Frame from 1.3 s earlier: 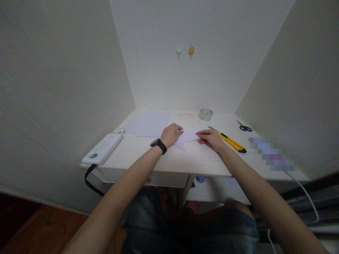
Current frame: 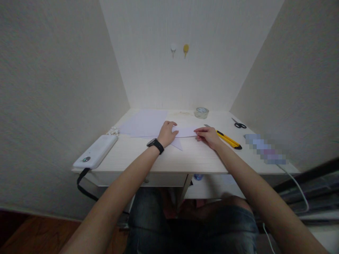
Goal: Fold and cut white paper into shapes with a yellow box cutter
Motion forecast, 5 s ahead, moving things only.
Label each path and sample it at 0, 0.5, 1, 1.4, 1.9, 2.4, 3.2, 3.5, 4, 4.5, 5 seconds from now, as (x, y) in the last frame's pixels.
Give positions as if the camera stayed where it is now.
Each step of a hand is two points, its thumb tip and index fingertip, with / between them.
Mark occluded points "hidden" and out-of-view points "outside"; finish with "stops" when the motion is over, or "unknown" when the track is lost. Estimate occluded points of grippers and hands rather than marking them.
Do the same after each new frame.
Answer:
white paper strip: (185, 131) (184, 133) (185, 132) (186, 131) (188, 129) (190, 135) (184, 136) (186, 136) (185, 136) (186, 137) (187, 139)
left hand: (177, 131)/(177, 126) (177, 130)/(179, 127) (183, 133)/(180, 130) (182, 134)/(180, 129) (181, 130)/(180, 130) (181, 133)/(182, 132) (180, 133)/(182, 135) (185, 136)/(185, 135) (182, 134)/(185, 136) (182, 135)/(185, 137) (183, 138)/(183, 139)
right hand: (196, 135)/(195, 132) (193, 139)/(193, 132) (193, 132)/(194, 131) (195, 132)/(195, 131) (199, 129)/(200, 128) (199, 131)/(200, 132) (191, 138)/(188, 136) (193, 138)/(190, 138) (190, 139)/(187, 135) (190, 138)/(188, 138) (192, 138)/(190, 140)

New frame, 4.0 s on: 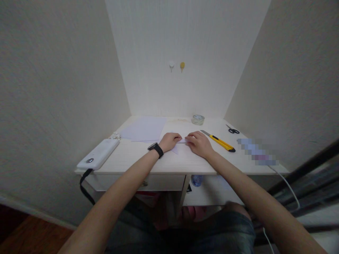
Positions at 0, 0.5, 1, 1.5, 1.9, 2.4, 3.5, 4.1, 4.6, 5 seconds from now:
left hand: (180, 138)/(182, 140) (180, 139)/(182, 141) (181, 142)/(181, 143) (180, 139)/(181, 141) (183, 141)/(181, 140) (185, 145)/(183, 145) (184, 141)/(183, 143) (183, 143)/(184, 144) stops
right hand: (187, 143)/(184, 139) (187, 142)/(186, 142) (190, 142)/(188, 144) (186, 145)/(184, 140) (187, 144)/(185, 142) (188, 145)/(186, 144) stops

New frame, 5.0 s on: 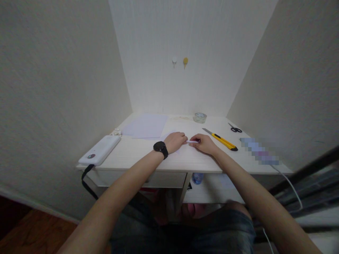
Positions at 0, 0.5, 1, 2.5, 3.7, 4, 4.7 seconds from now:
left hand: (188, 142)/(185, 142) (188, 142)/(187, 141) (190, 142)/(189, 138) (188, 128)/(185, 126) (183, 133)/(184, 131) stops
right hand: (191, 143)/(190, 142) (192, 143)/(190, 140) (192, 139)/(194, 138) (188, 131)/(188, 128) (194, 136)/(190, 132) (195, 136)/(192, 132) (191, 136)/(191, 133)

